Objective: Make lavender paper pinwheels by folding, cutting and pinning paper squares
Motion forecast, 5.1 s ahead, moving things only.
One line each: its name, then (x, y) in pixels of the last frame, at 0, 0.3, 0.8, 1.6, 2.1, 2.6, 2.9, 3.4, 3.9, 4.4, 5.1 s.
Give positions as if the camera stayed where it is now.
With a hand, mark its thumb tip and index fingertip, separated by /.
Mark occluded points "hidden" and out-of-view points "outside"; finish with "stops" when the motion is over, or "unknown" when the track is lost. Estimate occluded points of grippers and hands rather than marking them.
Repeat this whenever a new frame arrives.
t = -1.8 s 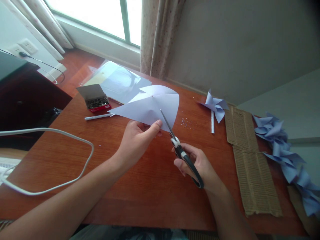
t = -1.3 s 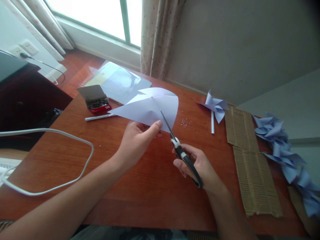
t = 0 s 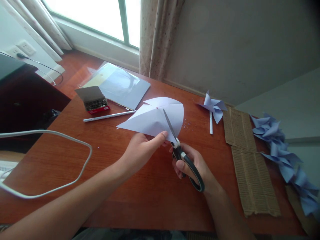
lavender paper square: (157, 115) (156, 115) (157, 115) (157, 115) (155, 116) (155, 115) (156, 115) (156, 115) (158, 117) (164, 118) (164, 119)
left hand: (170, 132)/(167, 141) (169, 132)/(167, 142) (168, 133)/(166, 141) (167, 131)/(164, 137) (159, 125)/(161, 123) (160, 125)/(161, 123) (160, 125)/(161, 124) (161, 124)/(160, 124) (162, 126)/(162, 126) (169, 133)/(167, 134) (170, 133)/(168, 135)
right hand: (175, 164)/(172, 154) (175, 164)/(172, 154) (173, 163)/(171, 153) (170, 162)/(170, 153) (169, 162)/(170, 154) (170, 161)/(170, 155) (168, 161)/(170, 155) (170, 163)/(171, 157) (175, 167)/(172, 157) (175, 164)/(171, 157) (173, 164)/(172, 157)

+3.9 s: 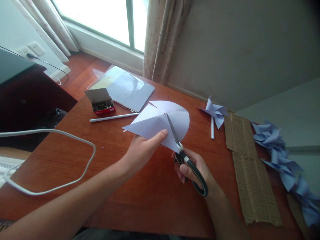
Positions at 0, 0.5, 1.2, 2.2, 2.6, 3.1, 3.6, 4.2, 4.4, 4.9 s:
lavender paper square: (163, 120) (169, 121) (169, 122) (168, 121) (167, 121) (159, 115) (165, 118) (181, 141) (182, 131) (188, 128)
black and white scissors: (180, 148) (182, 148) (182, 147) (181, 147) (180, 146) (180, 149) (208, 132) (225, 132) (219, 133) (224, 134)
left hand: (167, 129)/(166, 129) (174, 136)/(171, 136) (174, 136)/(172, 137) (172, 136)/(170, 138) (172, 136)/(170, 137) (160, 126)/(162, 122) (165, 129)/(165, 122) (172, 130)/(180, 136) (160, 128)/(181, 131) (186, 154)/(188, 135)
right hand: (179, 169)/(175, 159) (179, 167)/(174, 160) (177, 166)/(175, 159) (172, 166)/(175, 158) (172, 166)/(175, 157) (179, 174)/(173, 154) (206, 145)/(197, 140) (205, 145)/(207, 136) (200, 142)/(204, 137) (204, 141)/(208, 137)

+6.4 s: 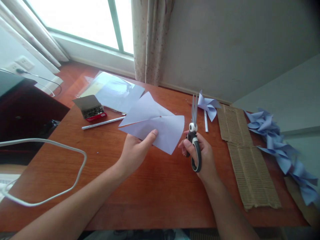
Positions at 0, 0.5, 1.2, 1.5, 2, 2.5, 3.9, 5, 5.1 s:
lavender paper square: (154, 121) (166, 125) (173, 128) (148, 109) (123, 104) (136, 114) (139, 117) stops
black and white scissors: (193, 129) (210, 132) (219, 128) (195, 129) (174, 142) (171, 145) stops
left hand: (158, 129)/(157, 126) (164, 134)/(162, 131) (172, 143)/(167, 146) (155, 124)/(152, 133) (139, 113)/(137, 119) (147, 120)/(146, 125) (150, 122)/(149, 128) stops
right hand: (183, 140)/(184, 135) (190, 140)/(196, 132) (198, 135)/(205, 129) (188, 142)/(185, 136) (175, 161)/(169, 153) (171, 165)/(166, 155) stops

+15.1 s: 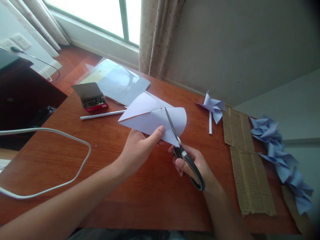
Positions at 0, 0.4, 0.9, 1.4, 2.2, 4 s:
lavender paper square: (157, 115) (156, 115) (156, 114) (156, 112) (156, 111) (144, 110)
black and white scissors: (179, 144) (179, 143) (179, 143) (179, 143) (179, 142) (175, 133)
left hand: (166, 127)/(162, 137) (166, 127)/(162, 137) (166, 127)/(161, 138) (166, 127)/(161, 139) (166, 127)/(161, 139) (156, 121)/(153, 131)
right hand: (174, 160)/(170, 153) (173, 159)/(170, 154) (172, 159)/(170, 154) (172, 159)/(170, 155) (171, 160)/(170, 156) (179, 148)/(182, 135)

